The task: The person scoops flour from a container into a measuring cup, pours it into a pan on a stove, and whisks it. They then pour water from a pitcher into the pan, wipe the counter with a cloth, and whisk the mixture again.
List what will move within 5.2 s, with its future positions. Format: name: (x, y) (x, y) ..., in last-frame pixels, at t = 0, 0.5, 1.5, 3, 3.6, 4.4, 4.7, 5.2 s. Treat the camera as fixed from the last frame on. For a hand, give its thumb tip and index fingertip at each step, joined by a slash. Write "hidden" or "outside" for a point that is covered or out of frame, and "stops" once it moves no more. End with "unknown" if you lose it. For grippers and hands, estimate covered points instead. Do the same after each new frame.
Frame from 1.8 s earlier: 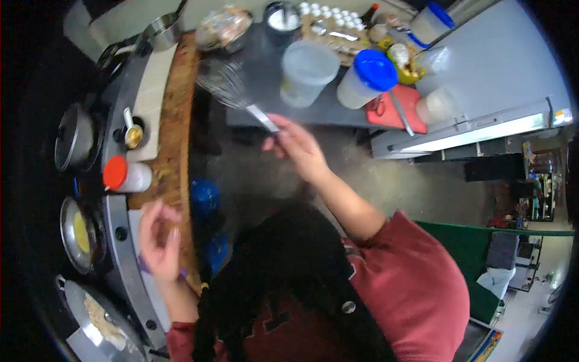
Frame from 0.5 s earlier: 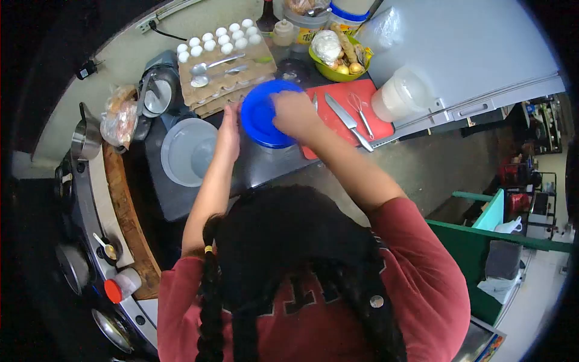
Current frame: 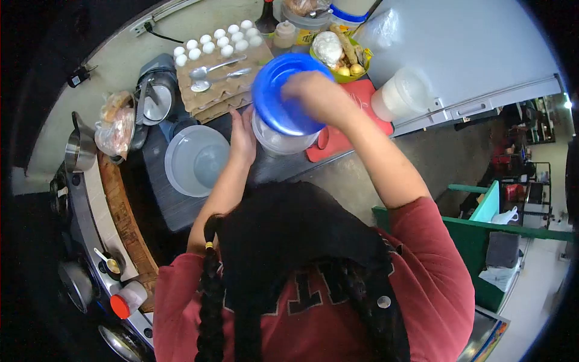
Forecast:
round blue lid: (292, 94) (352, 119) (347, 117) stops
clear plastic flour container: (284, 129) (288, 121) (291, 121) (294, 119) (292, 119) (291, 119) (295, 119) (276, 132)
white plastic measuring cup: hidden (282, 121) (278, 116) (269, 121) (270, 122) (273, 121) stops
left hand: (232, 106)/(257, 100) (259, 132)/(251, 121) (264, 136)/(250, 119) (264, 136)/(252, 121) (264, 136)/(252, 122) (265, 137)/(252, 123) (274, 138)/(258, 124) (290, 138)/(272, 115)
right hand: (301, 99)/(288, 93) (353, 115)/(347, 107) (286, 122)/(291, 121) (270, 136)/(263, 134) (271, 132)/(269, 135) (270, 134)/(272, 136) (276, 137)/(278, 139) (290, 127)/(289, 134)

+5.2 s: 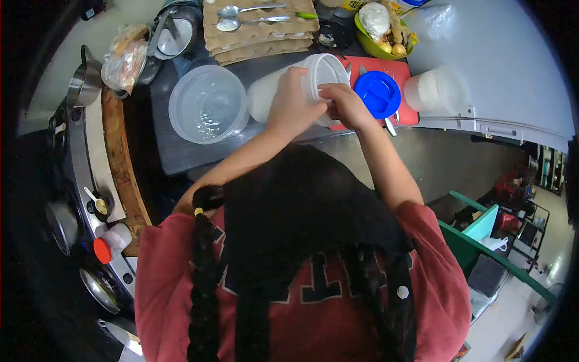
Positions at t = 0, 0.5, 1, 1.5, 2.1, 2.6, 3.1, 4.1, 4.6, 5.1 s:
clear plastic flour container: (300, 90) (312, 84) (316, 90) (309, 131) (166, 291) (129, 321) (128, 315) (133, 311) stops
white plastic measuring cup: (306, 77) (307, 80) (325, 81) (323, 120) (156, 296) (113, 331) (94, 302) (106, 323) (136, 314) (137, 314)
left hand: (320, 100)/(305, 69) (298, 97)/(279, 71) (297, 104)/(275, 87) (290, 148)/(274, 130) (173, 304)/(165, 294) (136, 330)/(134, 322) (137, 323)/(140, 319) (141, 319)/(145, 315) stops
right hand: (323, 87)/(319, 94) (346, 90)/(331, 87) (368, 94)/(352, 91) (374, 120)/(363, 121) (158, 291)/(162, 291) (99, 320)/(105, 322) (91, 301)/(92, 297) (96, 318)/(97, 316) (131, 312)/(130, 308) (135, 314)/(134, 309)

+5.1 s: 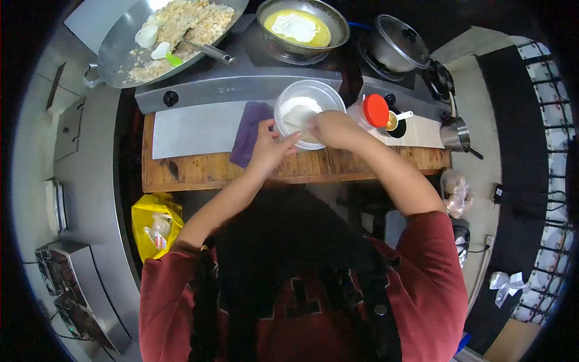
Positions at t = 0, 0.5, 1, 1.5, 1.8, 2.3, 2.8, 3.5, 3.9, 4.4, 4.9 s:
metal wire whisk: hidden hidden hidden hidden hidden hidden hidden hidden hidden (413, 352) (393, 343)
round blue lid: (392, 333) (392, 333) (392, 333) (392, 333) (392, 333) (392, 333) (392, 333) (394, 335) (396, 335) (420, 313) (420, 311)
clear plastic flour container: (308, 114) (306, 114) (305, 116) (301, 115) (303, 114) (308, 115) (320, 144) (397, 309) (409, 302) (401, 305) (401, 301)
white plastic measuring cup: (301, 119) (307, 114) (322, 89) (312, 15) (316, 8) (309, 121) (330, 164) (407, 328) (418, 315) hidden hidden
left hand: (298, 132)/(276, 120) (300, 132)/(277, 119) (298, 131)/(277, 119) (295, 133)/(276, 122) (297, 132)/(276, 122) (302, 131)/(289, 109) (319, 173)/(321, 146) (410, 325)/(415, 312) (418, 316)/(425, 302) (429, 314)/(424, 304) (424, 314)/(418, 301)
right hand: (313, 124)/(313, 122) (329, 111)/(325, 109) (361, 72)/(361, 75) (326, 18)/(324, 16) (329, 21)/(328, 20) (336, 125)/(336, 115) (351, 285)/(362, 279) (392, 339)/(398, 338) (401, 337)/(406, 333) (427, 317)/(431, 312) (392, 340)/(390, 343)

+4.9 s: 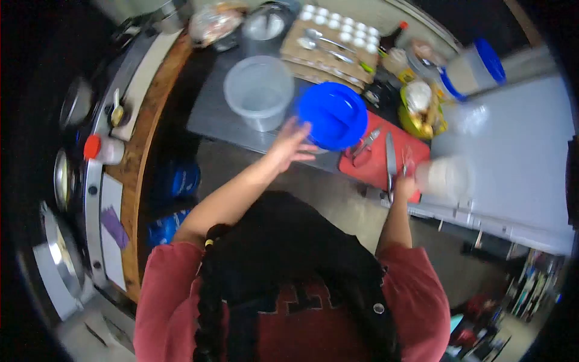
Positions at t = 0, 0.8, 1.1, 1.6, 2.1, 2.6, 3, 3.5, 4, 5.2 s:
metal wire whisk: (405, 170) (234, 71) (61, 178) (44, 194) (51, 191) (46, 187) (46, 189) (47, 205) stops
purple cloth: (114, 226) (114, 220) (120, 217) (102, 222) (82, 212) (81, 204) stops
left hand: (307, 121)/(298, 117) (113, 228)/(104, 228) (114, 231)/(105, 227) (81, 238)/(83, 233) (59, 219)/(61, 218) (60, 212)/(62, 212) (61, 212)/(63, 212) (63, 210)/(65, 211) (63, 214)/(65, 214) (61, 216)/(62, 216)
right hand: (402, 166)/(410, 170) (275, 75)/(286, 63) (90, 159)/(88, 151) (47, 180)/(48, 174) (51, 184)/(52, 183) (50, 177)/(52, 174) (51, 179)/(52, 177) (52, 194)/(53, 193) (53, 194)/(54, 192) (53, 191)/(56, 188)

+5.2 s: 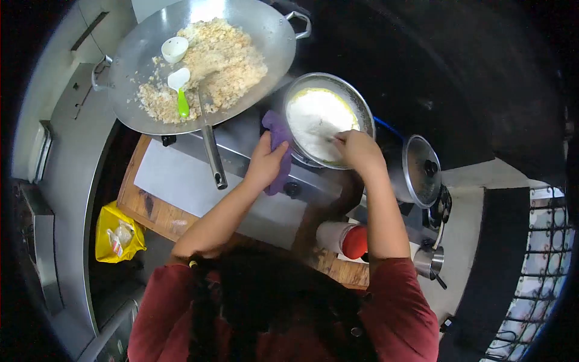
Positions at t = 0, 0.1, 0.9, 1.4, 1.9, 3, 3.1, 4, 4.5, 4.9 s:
metal wire whisk: (327, 137) (316, 120) (353, 135) (328, 151) (329, 149) (353, 146) (357, 133) (338, 156) (348, 154) (354, 146)
purple cloth: (279, 148) (280, 148) (272, 139) (289, 177) (299, 164) (265, 174) (258, 184) (231, 204) (233, 189) (265, 164)
left hand: (285, 140)/(281, 132) (287, 141)/(282, 133) (278, 142)/(272, 134) (289, 169)/(286, 158) (303, 163)/(299, 151) (264, 166)/(259, 160) (250, 174)/(245, 168) (227, 212)/(236, 204) (214, 197)/(216, 181) (249, 167)/(247, 151)
right hand: (339, 132)/(338, 136) (328, 123)/(328, 125) (359, 137)/(363, 137) (340, 145)/(341, 140) (345, 145)/(346, 143) (360, 150)/(361, 146) (359, 139)/(360, 136) (347, 154)/(347, 147) (363, 154)/(364, 154) (366, 141)/(366, 143)

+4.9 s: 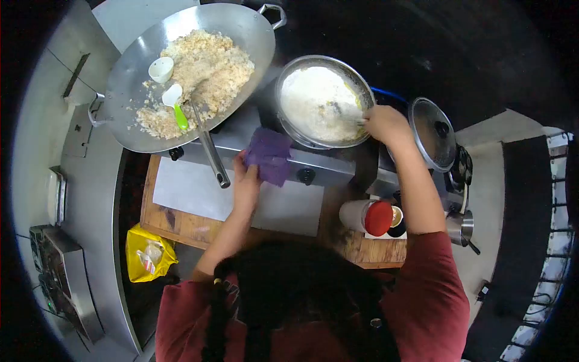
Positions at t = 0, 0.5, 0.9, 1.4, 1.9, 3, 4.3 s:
metal wire whisk: (355, 119) (356, 92) (344, 102) (339, 128) (366, 96) (329, 119) (315, 80)
purple cloth: (269, 156) (276, 123) (278, 122) (278, 121) (277, 120) stops
left hand: (254, 162)/(249, 147) (274, 125)/(271, 116) stops
right hand: (365, 113)/(366, 115) (360, 93)/(362, 93) (346, 97)/(348, 99) (349, 124)/(347, 121) (371, 94)/(375, 95) (334, 108)/(338, 109) (326, 83)/(327, 82)

